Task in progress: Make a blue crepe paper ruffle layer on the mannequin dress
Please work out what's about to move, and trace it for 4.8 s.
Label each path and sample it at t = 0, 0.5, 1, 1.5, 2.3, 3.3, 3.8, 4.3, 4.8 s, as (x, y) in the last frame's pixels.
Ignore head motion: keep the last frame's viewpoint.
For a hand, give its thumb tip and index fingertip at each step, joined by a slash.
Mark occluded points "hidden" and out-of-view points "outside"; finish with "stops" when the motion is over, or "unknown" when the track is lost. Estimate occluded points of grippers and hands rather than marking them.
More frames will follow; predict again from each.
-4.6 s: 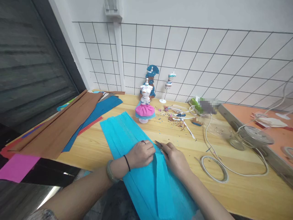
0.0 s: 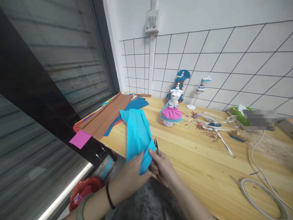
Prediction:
light blue crepe paper sheet: (139, 136) (148, 153) (145, 154) (143, 157) (142, 158) (142, 156) stops
small thread snips: (157, 149) (176, 148) (180, 146) (195, 169) (187, 200) hidden outside (180, 213) (179, 210)
left hand: (148, 174)/(151, 155) (142, 142)/(140, 137) (132, 139)/(129, 133) (123, 148)/(116, 138) outside (172, 199)/(167, 213) (167, 194)/(170, 199) (171, 197)/(169, 206) (171, 197)/(172, 187)
right hand: (149, 148)/(153, 157) (165, 149)/(172, 151) (173, 148)/(175, 148) (184, 168)/(187, 172) (176, 202)/(173, 195) unknown

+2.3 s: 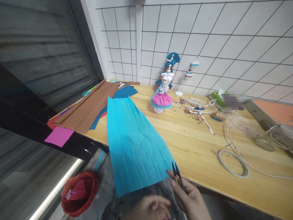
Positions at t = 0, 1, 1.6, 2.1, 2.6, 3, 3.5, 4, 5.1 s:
small thread snips: (178, 177) hidden (174, 197) (172, 189) (171, 186) (171, 186) (169, 180) stops
left hand: (165, 204)/(169, 205) (165, 178)/(161, 191) (161, 175)/(163, 179) (165, 178)/(163, 185) (165, 178)/(164, 168) (166, 178)/(163, 165) (164, 177)/(163, 168) (164, 178)/(160, 166) (170, 185)/(171, 178)

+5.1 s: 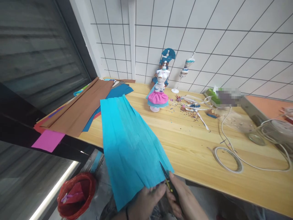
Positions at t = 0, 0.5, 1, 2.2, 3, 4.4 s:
light blue crepe paper sheet: (131, 147) (130, 133) stops
small thread snips: (168, 180) (174, 164) (174, 169) (174, 169) (170, 166) (168, 162)
left hand: (168, 185)/(168, 178) (154, 160)/(154, 150) (162, 167)/(161, 153) (161, 173)/(160, 164) (160, 168)/(161, 170) (160, 169)/(161, 170)
right hand: (169, 171)/(171, 195) (175, 162)/(173, 171) (177, 170)/(174, 182) (177, 168)/(178, 179) (172, 163)/(174, 175) (170, 163)/(171, 170)

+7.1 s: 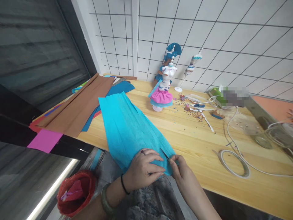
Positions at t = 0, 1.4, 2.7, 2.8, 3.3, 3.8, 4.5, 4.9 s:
small thread snips: (167, 157) (165, 154) (162, 149) (162, 149) (161, 148) (161, 147) (159, 143) (158, 142)
right hand: (170, 160)/(171, 164) (168, 155)/(169, 160) (165, 151)/(166, 155) (164, 150)/(165, 155) (164, 150)/(166, 155) (164, 148)/(165, 153) (162, 145)/(163, 149) (162, 144)/(162, 149)

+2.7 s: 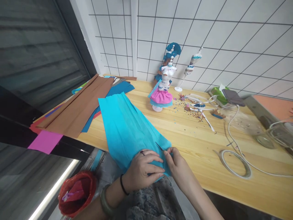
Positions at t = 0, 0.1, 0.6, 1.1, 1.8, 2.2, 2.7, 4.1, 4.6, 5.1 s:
small thread snips: (162, 150) (162, 150) (161, 149) (161, 147) (159, 143) (158, 143) (157, 141) (155, 138) (154, 136) (152, 134)
right hand: (165, 151)/(166, 156) (164, 151)/(166, 155) (165, 150)/(166, 155) (164, 148)/(165, 154) (162, 146)/(163, 150) (162, 145)/(163, 150) (160, 142)/(161, 147) (158, 139)/(159, 143) (156, 137)/(157, 141) (155, 135)/(156, 139)

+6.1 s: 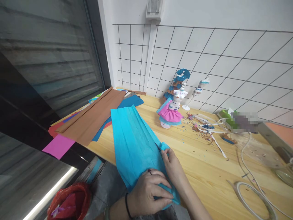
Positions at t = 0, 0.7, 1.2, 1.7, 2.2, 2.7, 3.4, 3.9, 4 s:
small thread snips: (159, 149) (158, 146) (158, 144) (158, 144) (157, 143) (156, 141) stops
right hand: (163, 150)/(163, 154) (161, 148)/(162, 152) (160, 146)/(162, 150) (160, 144)/(161, 150) (159, 144)/(162, 149) (158, 141)/(160, 146) stops

